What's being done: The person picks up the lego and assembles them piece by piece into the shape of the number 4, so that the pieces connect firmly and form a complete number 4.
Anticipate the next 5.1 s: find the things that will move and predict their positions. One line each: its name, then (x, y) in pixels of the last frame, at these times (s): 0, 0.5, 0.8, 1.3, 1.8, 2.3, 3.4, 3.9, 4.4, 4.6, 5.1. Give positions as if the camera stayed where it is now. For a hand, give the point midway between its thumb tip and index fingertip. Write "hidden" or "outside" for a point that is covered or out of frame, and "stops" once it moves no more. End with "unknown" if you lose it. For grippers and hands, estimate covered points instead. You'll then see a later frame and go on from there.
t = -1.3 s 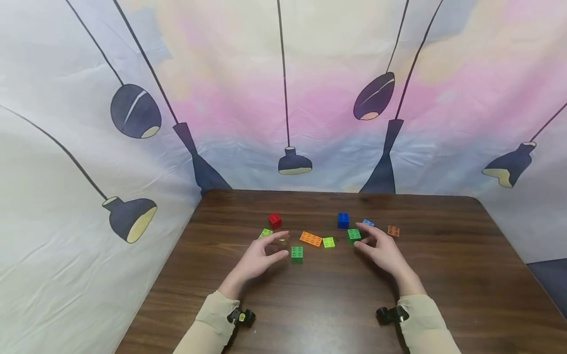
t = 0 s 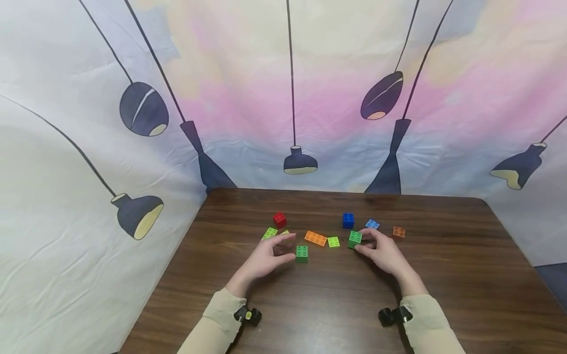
green square lego brick: (355, 239) (341, 261) (337, 263) stops
green square lego brick: (302, 254) (302, 254) (302, 254) (302, 254) (302, 253) (302, 253) (302, 253) (302, 254) (310, 253) (315, 251) (334, 256)
left hand: (288, 247) (290, 247) (291, 248) (293, 250) (295, 252) (296, 255) (296, 255) (296, 256) (304, 254) (308, 252) (327, 257)
right hand: (350, 243) (337, 264) (332, 265) stops

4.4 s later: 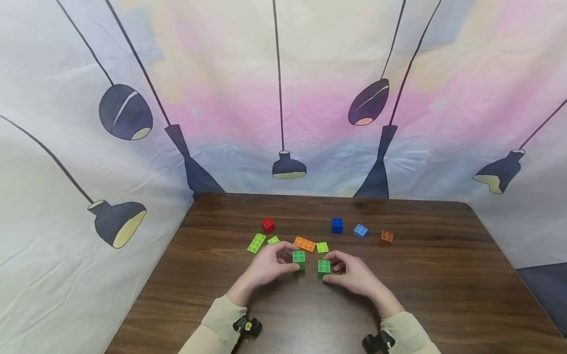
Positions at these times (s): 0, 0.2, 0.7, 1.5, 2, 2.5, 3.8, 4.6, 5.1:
green square lego brick: (299, 259) (304, 257) (323, 261) stops
left hand: (292, 259) (297, 258) (316, 263) stops

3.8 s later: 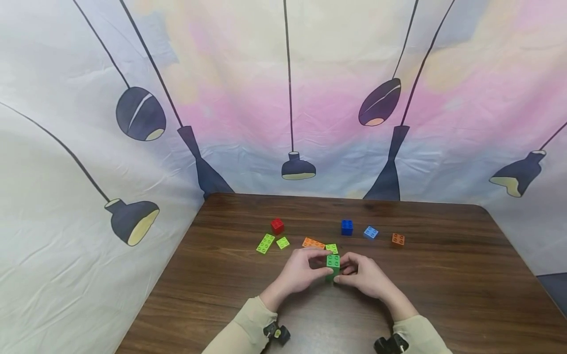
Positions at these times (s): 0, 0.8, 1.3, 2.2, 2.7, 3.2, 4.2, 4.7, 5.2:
left hand: (326, 263) (326, 264) (326, 265) (326, 265) (326, 265) (317, 253) (311, 249) (311, 254) (309, 254)

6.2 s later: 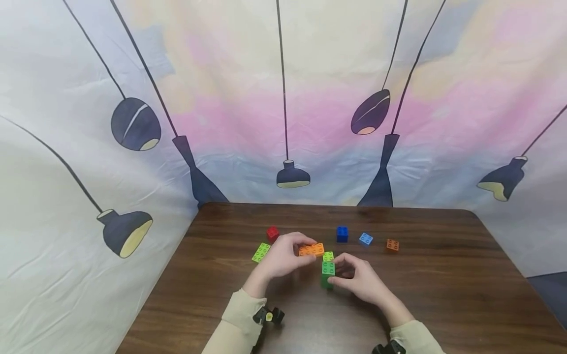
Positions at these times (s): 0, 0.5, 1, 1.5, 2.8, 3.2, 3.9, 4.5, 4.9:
long orange lego plate: (311, 250) (322, 265) stops
left hand: (310, 253) (320, 268) stops

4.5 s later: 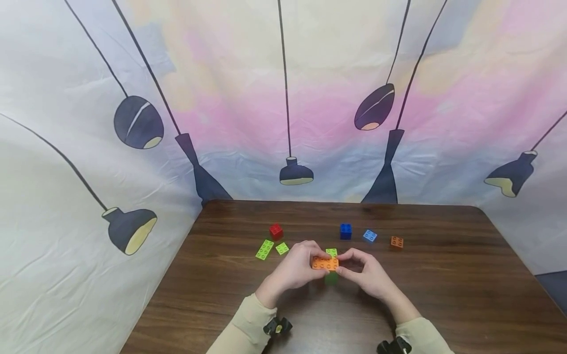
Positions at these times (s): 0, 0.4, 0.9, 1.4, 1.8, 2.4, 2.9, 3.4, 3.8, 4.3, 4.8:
long lime green lego plate: (264, 250) (264, 250) (264, 250) (264, 250) (264, 250) (264, 250) (266, 246) (263, 248) (263, 247) (259, 247) (292, 252)
left hand: (323, 268) (324, 268) (324, 268) (324, 268) (319, 266) (265, 246) (256, 246) (256, 250) (253, 251) (254, 249) (291, 253)

